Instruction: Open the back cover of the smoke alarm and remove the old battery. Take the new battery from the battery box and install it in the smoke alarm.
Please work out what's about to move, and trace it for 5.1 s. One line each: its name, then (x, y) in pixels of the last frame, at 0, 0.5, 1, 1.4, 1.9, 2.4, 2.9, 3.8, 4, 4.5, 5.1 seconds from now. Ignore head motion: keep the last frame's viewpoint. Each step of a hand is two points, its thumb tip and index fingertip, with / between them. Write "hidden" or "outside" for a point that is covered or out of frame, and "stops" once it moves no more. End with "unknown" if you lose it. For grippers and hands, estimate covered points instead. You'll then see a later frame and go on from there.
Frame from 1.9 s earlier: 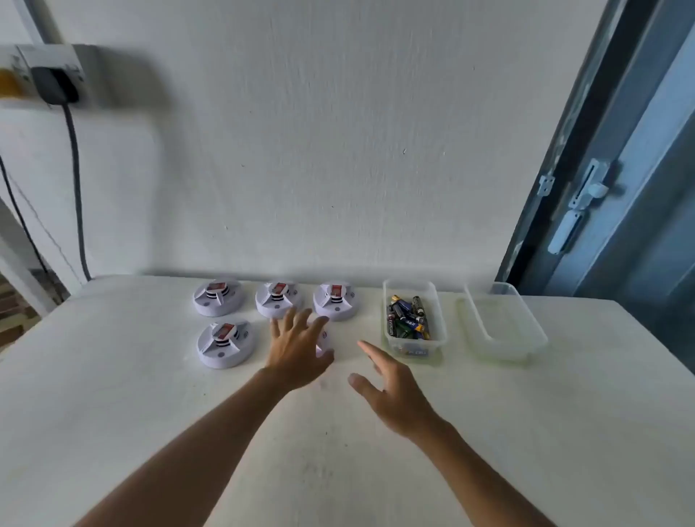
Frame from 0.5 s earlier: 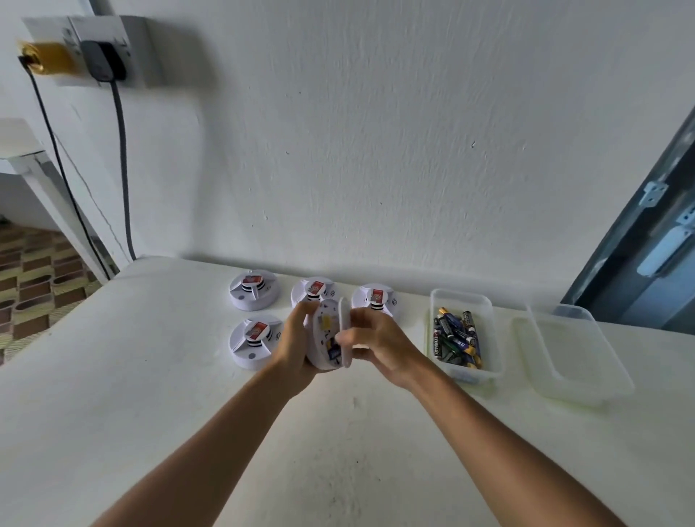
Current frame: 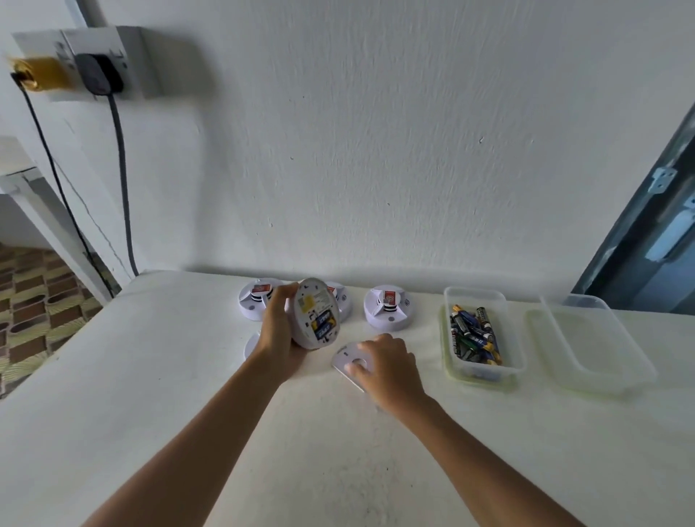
white round smoke alarm: (313, 314) (436, 289) (591, 294) (582, 295) (570, 293) (564, 290) (557, 290) (536, 298) (512, 292) (447, 304) (434, 303)
white alarm back cover plate: (353, 364) (334, 359) stops
blue and yellow battery: (321, 321) (321, 321) (577, 302) (576, 305) (590, 337) stops
blue and yellow battery: (325, 329) (325, 329) hidden hidden hidden (563, 298) (556, 296) hidden hidden (576, 338) (576, 338)
left hand: (299, 291)/(325, 291) (423, 266)/(446, 258) (596, 274)/(584, 257) (594, 278)/(569, 255) (583, 269)/(558, 262) (563, 270)/(576, 275) (553, 264)/(565, 277) (524, 269)/(542, 275) (499, 266)/(517, 268) (429, 279)/(450, 278) (418, 278)/(440, 279)
right hand: (350, 361)/(359, 342) (455, 305)/(447, 298) (583, 308)/(590, 305) (590, 294)/(599, 288) (580, 300)/(571, 292) (573, 306)/(563, 289) (587, 306)/(557, 290) (597, 313)/(574, 299) (576, 308)/(556, 301) (491, 333)/(489, 329) (482, 334)/(471, 320)

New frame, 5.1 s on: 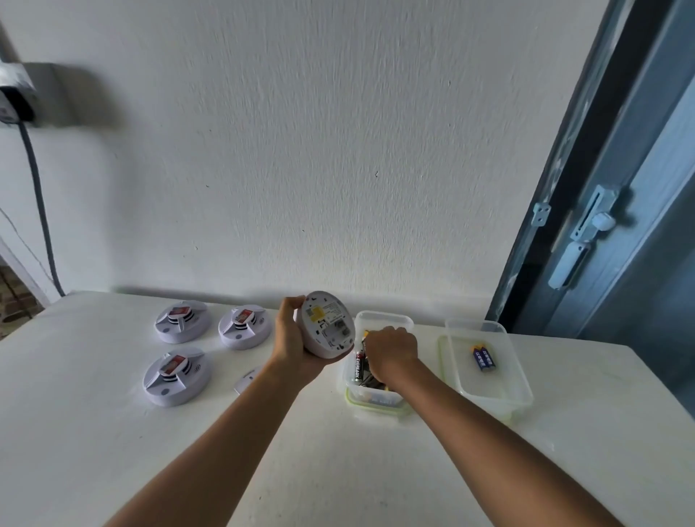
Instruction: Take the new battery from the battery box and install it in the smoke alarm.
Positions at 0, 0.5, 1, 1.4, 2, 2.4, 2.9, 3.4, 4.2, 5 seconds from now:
white round smoke alarm: (326, 325) (329, 314) (336, 302) (336, 296) (328, 324) stops
blue and yellow battery: hidden (372, 318) (351, 316) (348, 315) (338, 339) stops
left hand: (310, 301)/(333, 301) (309, 291)/(336, 288) (315, 281)/(347, 275) (314, 277)/(345, 273) (309, 302)/(335, 300) (307, 306)/(331, 304) (303, 304)/(329, 302) (305, 304)/(331, 301) (308, 306)/(333, 304) (310, 302)/(335, 306)
right hand: (381, 354)/(376, 341) (383, 321)/(373, 309) (363, 302)/(365, 294) (353, 316)/(354, 309) (401, 343)/(392, 347) (398, 336)/(398, 346) (398, 310)/(395, 310) (380, 346)/(381, 353) (378, 351)/(373, 347) (346, 323)/(346, 329)

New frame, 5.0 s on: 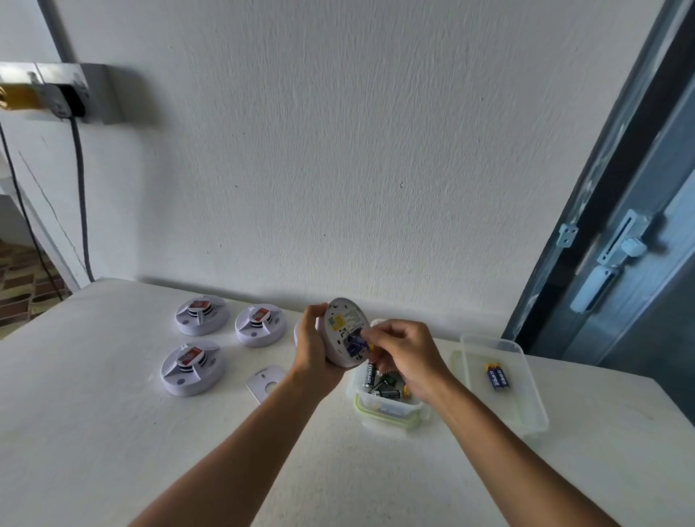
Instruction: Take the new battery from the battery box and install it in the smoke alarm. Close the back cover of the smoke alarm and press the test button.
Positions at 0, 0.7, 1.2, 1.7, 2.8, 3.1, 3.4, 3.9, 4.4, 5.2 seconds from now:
white round smoke alarm: (345, 332) (360, 325) (359, 321) (357, 314) (359, 323) (356, 333) (356, 342) (233, 396) (177, 428) (181, 433)
white alarm back cover plate: (265, 382) (265, 382) (265, 382) (265, 382) (265, 382) (265, 382) (265, 382) (265, 382) (156, 401) outside
blue and yellow battery: (355, 338) (370, 331) (359, 331) (361, 341) (361, 341) (361, 341) (361, 341) (361, 341) (361, 341) hidden
left hand: (329, 309)/(353, 315) (345, 301)/(374, 304) (340, 288)/(379, 303) (338, 280)/(379, 294) (340, 287)/(380, 302) (337, 300)/(377, 312) (336, 309)/(379, 320) (211, 359)/(244, 368) (147, 404)/(218, 399) (162, 389)/(212, 394)
right hand: (363, 332)/(363, 339) (353, 338)/(372, 311) (362, 315)/(371, 289) (359, 336)/(374, 280) (363, 347)/(369, 288) (362, 353)/(367, 298) (364, 351)/(363, 305) (302, 356)/(298, 354) (268, 392)/(275, 387) (167, 439)/(194, 408)

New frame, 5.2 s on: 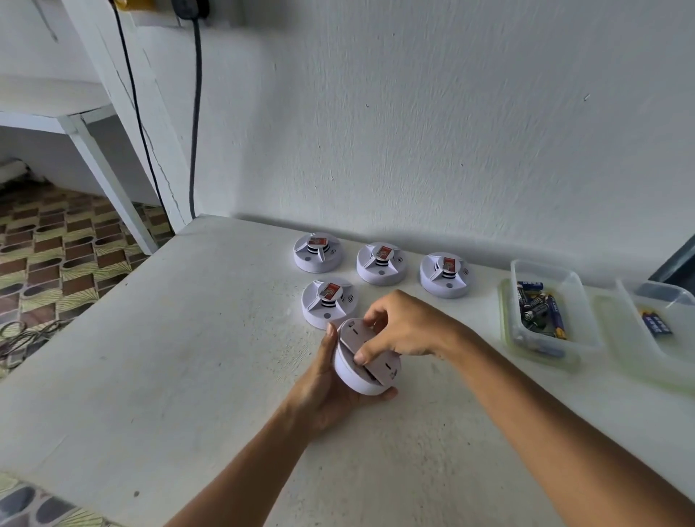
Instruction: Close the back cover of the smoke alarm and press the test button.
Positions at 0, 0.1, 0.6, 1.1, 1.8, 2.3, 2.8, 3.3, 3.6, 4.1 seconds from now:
white round smoke alarm: (364, 361) (366, 362) (367, 358) (365, 358) (395, 346) (409, 333) stops
left hand: (341, 318)/(382, 326) (337, 322)/(381, 330) (351, 317)/(386, 329) (342, 322)/(383, 335) (401, 317)/(386, 279) (379, 337)/(380, 320) stops
right hand: (353, 365)/(362, 338) (353, 366)/(363, 338) (353, 357)/(366, 331) (343, 341)/(372, 337) (409, 330)/(395, 309) (408, 362)/(415, 307) stops

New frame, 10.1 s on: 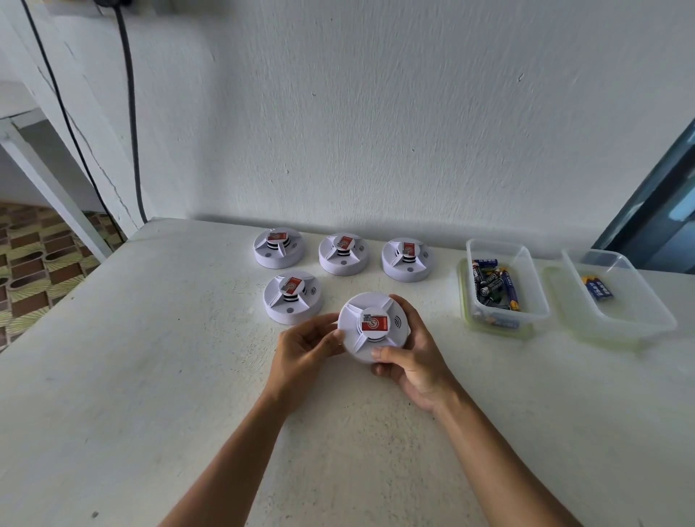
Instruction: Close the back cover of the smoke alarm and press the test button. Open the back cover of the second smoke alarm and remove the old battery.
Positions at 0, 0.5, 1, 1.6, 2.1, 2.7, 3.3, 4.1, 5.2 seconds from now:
white round smoke alarm: (374, 327) (372, 327) (373, 326) (374, 327) (367, 314) (354, 306) (359, 310) (327, 280) (633, 239)
white alarm back cover plate: hidden hidden hidden hidden hidden (363, 304) (369, 310) (373, 315) (373, 315)
blue and yellow battery: hidden hidden hidden hidden hidden hidden hidden (339, 282) (642, 247)
left hand: (340, 331)/(345, 316) (340, 331)/(344, 316) (340, 331)/(345, 315) (338, 333)/(344, 318) (350, 309)/(352, 289) (348, 263)/(401, 293) (359, 266)/(400, 313) (307, 246)/(357, 262) (628, 206)/(656, 240)
right hand: (372, 357)/(376, 302) (370, 357)/(376, 301) (370, 356)/(376, 301) (371, 356)/(376, 302) (417, 283)/(382, 273) (356, 323)/(368, 275) (361, 326)/(368, 282) (379, 272)/(377, 266) (636, 236)/(645, 234)

